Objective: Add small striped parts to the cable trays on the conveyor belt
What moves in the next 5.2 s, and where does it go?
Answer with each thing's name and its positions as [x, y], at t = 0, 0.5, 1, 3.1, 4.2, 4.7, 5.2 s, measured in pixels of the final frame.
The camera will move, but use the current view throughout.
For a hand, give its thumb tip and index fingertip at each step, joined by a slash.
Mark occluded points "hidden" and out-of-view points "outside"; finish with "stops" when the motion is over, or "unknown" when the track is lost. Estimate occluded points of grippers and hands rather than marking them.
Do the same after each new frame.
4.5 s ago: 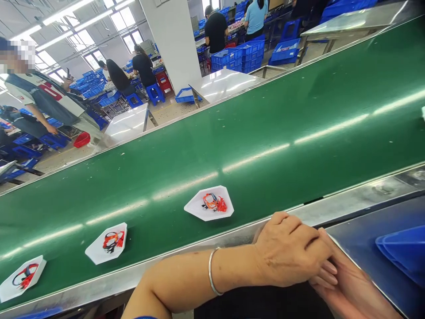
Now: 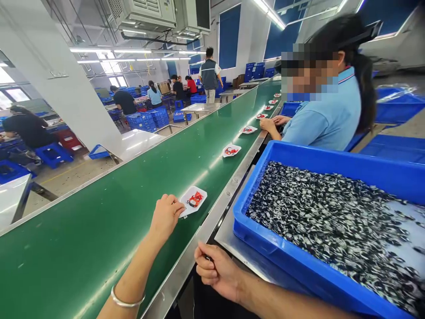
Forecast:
small black-and-white striped part: [184, 209] [178, 214] [168, 225] hidden hidden hidden hidden
small black-and-white striped part: hidden hidden hidden hidden [194, 253] [192, 250] [165, 229]
left hand: [183, 208]/[185, 211] [178, 217]/[180, 218] [201, 270]/[207, 261] [193, 261]/[197, 259] [193, 253]/[199, 251] [191, 252]/[192, 248] [164, 227]/[163, 230]
right hand: [200, 241]/[199, 258] [201, 239]/[200, 255] [199, 247]/[192, 250] [195, 256]/[202, 281] [196, 252]/[205, 271] [203, 237]/[206, 258] [203, 238]/[202, 251]

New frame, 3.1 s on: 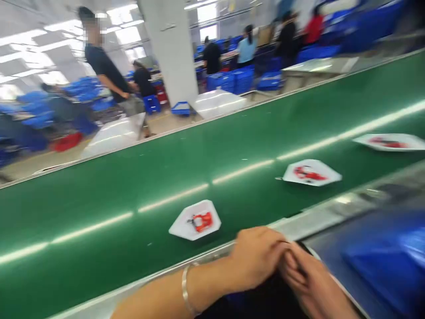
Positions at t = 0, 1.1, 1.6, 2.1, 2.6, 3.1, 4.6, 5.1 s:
small black-and-white striped part: hidden [295, 242] [288, 236] [252, 196] [248, 201] [248, 201] hidden hidden
left hand: [289, 247]/[291, 248] [293, 241]/[295, 242] [286, 237]/[281, 233] [252, 194]/[246, 195] [307, 260]/[315, 251] [301, 255]/[308, 254] [299, 240]/[299, 237] [296, 238]/[293, 234]
right hand: [293, 245]/[292, 272] [297, 242]/[304, 267] [318, 235]/[310, 257] [317, 237]/[308, 247] [315, 233]/[293, 223] [303, 233]/[286, 224] [318, 238]/[306, 257] [315, 235]/[307, 254]

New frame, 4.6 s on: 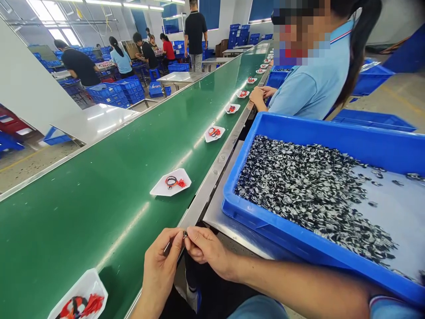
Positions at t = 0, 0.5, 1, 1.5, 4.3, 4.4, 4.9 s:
small black-and-white striped part: [185, 234] [184, 232] [142, 215] outside stops
small black-and-white striped part: hidden hidden hidden hidden hidden [170, 257] [110, 259]
left hand: [184, 238]/[186, 231] [182, 237]/[184, 232] [139, 216]/[140, 218] [131, 226]/[135, 234] [172, 259]/[173, 251] [156, 266]/[162, 258] [105, 256]/[114, 256]
right hand: [190, 228]/[191, 249] [190, 225]/[192, 244] [190, 224]/[192, 243] [189, 224]/[187, 240] [181, 245]/[186, 240] [178, 247]/[183, 240] [180, 242]/[182, 243]

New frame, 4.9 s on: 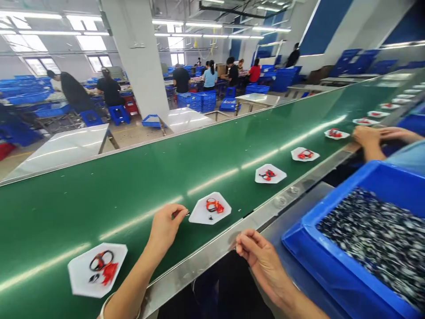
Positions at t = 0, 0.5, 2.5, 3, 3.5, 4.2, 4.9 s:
left hand: [187, 210]/[189, 214] [188, 213]/[186, 222] [218, 298]/[220, 293] [217, 297]/[220, 290] [247, 289]/[248, 287] [217, 280]/[219, 275] [178, 261]/[175, 256]

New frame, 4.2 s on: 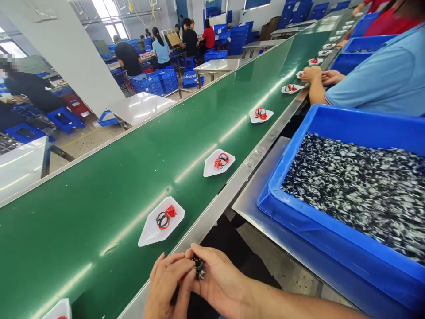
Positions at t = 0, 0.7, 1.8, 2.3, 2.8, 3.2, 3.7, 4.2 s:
handful of small black-and-white striped parts: [199, 268] [196, 270] [200, 255] [201, 255] [200, 259] [201, 258] [202, 255] [203, 249]
small black-and-white striped part: hidden hidden hidden hidden hidden [181, 267] [134, 264] [125, 256]
left hand: [193, 275]/[196, 267] [152, 273]/[151, 266] unknown
right hand: [195, 245]/[191, 257] [191, 246]/[186, 262] [201, 230]/[183, 235] [202, 233]/[185, 237] [199, 240]/[191, 246] [199, 238]/[194, 245] [198, 237]/[193, 241] [202, 230]/[192, 234]

